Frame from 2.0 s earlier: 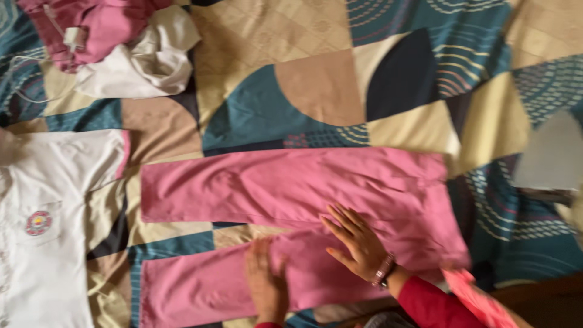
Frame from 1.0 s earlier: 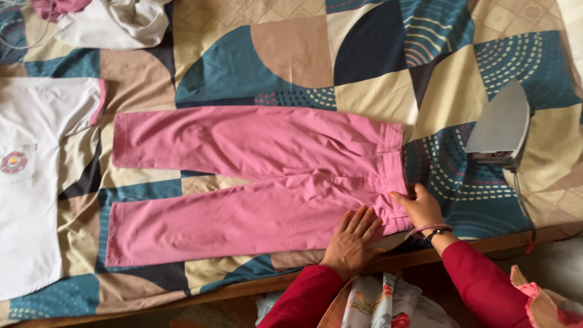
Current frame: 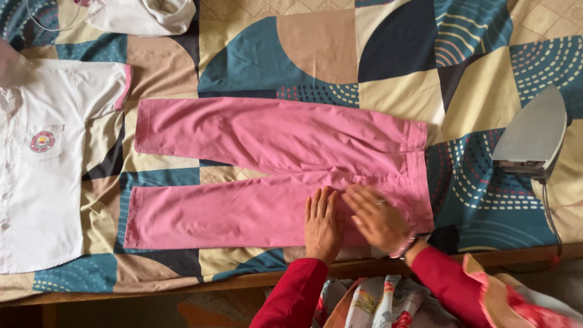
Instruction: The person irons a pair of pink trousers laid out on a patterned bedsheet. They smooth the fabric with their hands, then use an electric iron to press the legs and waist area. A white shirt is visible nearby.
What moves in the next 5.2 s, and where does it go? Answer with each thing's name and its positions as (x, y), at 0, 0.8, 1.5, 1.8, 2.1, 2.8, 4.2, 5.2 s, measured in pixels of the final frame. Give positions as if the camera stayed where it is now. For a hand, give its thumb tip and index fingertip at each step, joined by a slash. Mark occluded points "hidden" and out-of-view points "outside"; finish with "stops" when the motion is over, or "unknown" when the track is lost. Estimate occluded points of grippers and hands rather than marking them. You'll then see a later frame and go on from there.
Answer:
left hand: (340, 215)/(333, 191) (295, 213)/(270, 189) (359, 194)/(352, 170) (370, 160)/(367, 142) (317, 127)/(306, 110) (254, 109)/(244, 92) (228, 134)/(213, 110) (265, 188)/(247, 170)
right hand: (353, 218)/(345, 192) (326, 224)/(319, 191) (374, 167)/(373, 140) (369, 151)/(364, 127) (365, 145)/(370, 123) (338, 135)/(338, 112) (267, 150)/(256, 125) (331, 183)/(330, 154)

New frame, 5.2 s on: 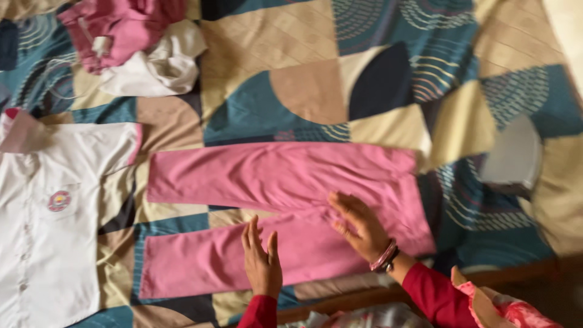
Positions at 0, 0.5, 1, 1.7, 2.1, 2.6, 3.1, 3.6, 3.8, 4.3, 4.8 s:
electric iron: (513, 157) (513, 157) (513, 157) (513, 157) (513, 157) (513, 157) (513, 157) (501, 153) (497, 153) (458, 215) (390, 236)
left hand: (273, 233)/(255, 217) (316, 260)/(297, 236) (312, 293)/(306, 277) (390, 294)/(380, 278) (386, 312)/(375, 296) (386, 312)/(375, 296) (382, 315)/(371, 300) (378, 318)/(368, 304) stops
right hand: (335, 224)/(331, 197) (444, 242)/(438, 231) (498, 284)/(498, 267) (528, 168)/(526, 163) (510, 157)/(506, 162) (503, 158)/(511, 167) (501, 158)/(504, 167) (505, 146)/(500, 148) (494, 141)/(491, 141) (442, 187)/(432, 186) (379, 221)/(372, 211)

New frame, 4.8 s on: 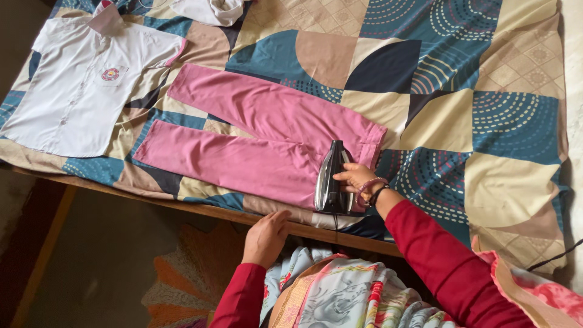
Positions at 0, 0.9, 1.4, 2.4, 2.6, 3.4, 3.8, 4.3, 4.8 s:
electric iron: (333, 179) (346, 176) (349, 177) (350, 173) (355, 163) (362, 156) (369, 145) (375, 144) (375, 150)
left hand: (289, 225)/(288, 214) (338, 189)/(331, 160) (341, 190)/(338, 163) (346, 193)/(348, 167) (351, 182)/(354, 157) (358, 172)/(356, 148) (362, 159)/(361, 135) (367, 156)/(369, 131) (364, 161)/(368, 136)
right hand: (336, 174)/(335, 168) (359, 211)/(361, 202) (361, 211)/(360, 203) (368, 220)/(366, 211) (367, 222)/(367, 212) (366, 220)/(362, 210) stops

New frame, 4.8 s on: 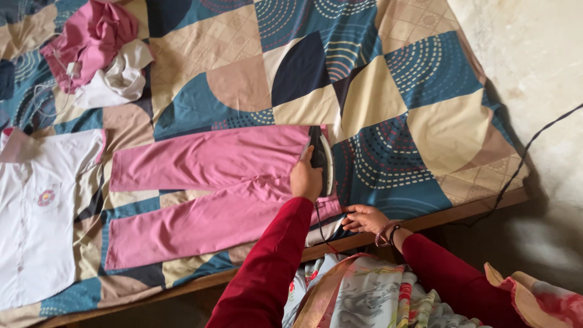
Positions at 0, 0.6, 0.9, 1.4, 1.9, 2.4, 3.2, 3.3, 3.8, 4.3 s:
electric iron: (318, 161) (320, 177) (315, 170) (313, 177) (313, 187) (312, 193) (307, 197) (308, 202) (305, 206) (297, 206)
left hand: (318, 169)/(310, 145) (325, 191)/(313, 162) (319, 181)/(307, 154) (318, 187)/(304, 161) (315, 199)/(303, 172) (313, 208)/(300, 181) (310, 210)/(297, 186) (309, 215)/(295, 190) (305, 220)/(293, 195) (297, 219)/(290, 193)

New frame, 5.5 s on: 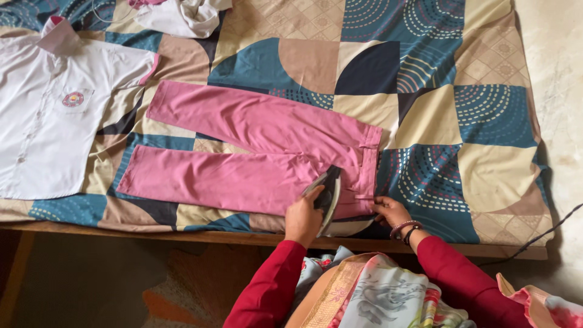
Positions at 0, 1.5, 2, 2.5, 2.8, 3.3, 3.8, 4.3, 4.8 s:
electric iron: (323, 198) (298, 194) (270, 192) (264, 190) (269, 194) (253, 190) (266, 182) (260, 180) (252, 180)
left hand: (318, 211)/(322, 185) (294, 210)/(294, 183) (266, 206)/(257, 180) (259, 205)/(253, 180) (265, 210)/(256, 185) (253, 202)/(241, 178) (267, 194)/(255, 171) (258, 193)/(248, 170) (252, 193)/(240, 170)

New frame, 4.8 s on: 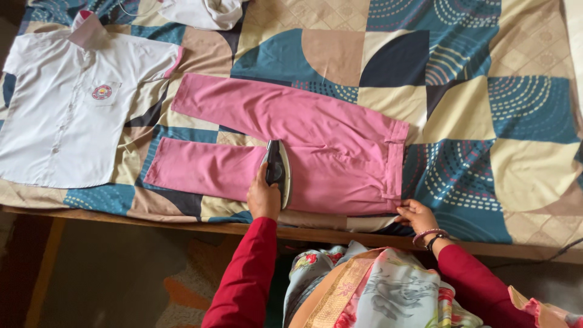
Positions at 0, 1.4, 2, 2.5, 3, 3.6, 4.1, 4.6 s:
electric iron: (275, 173) (294, 177) (296, 180) (300, 178) (303, 179) (298, 174) (302, 174) (300, 181)
left hand: (275, 186)/(263, 163) (297, 190)/(284, 164) (295, 195)/(286, 166) (300, 193)/(292, 163) (305, 195)/(297, 165) (304, 193)/(296, 161) (302, 188)/(296, 157) (298, 195)/(295, 164)
right hand: (397, 206)/(396, 205) (402, 200)/(411, 192) (362, 222)/(354, 194) (367, 220)/(354, 193) (366, 221)/(354, 193) (372, 211)/(362, 194) (363, 208)/(360, 195) (359, 205)/(356, 192)

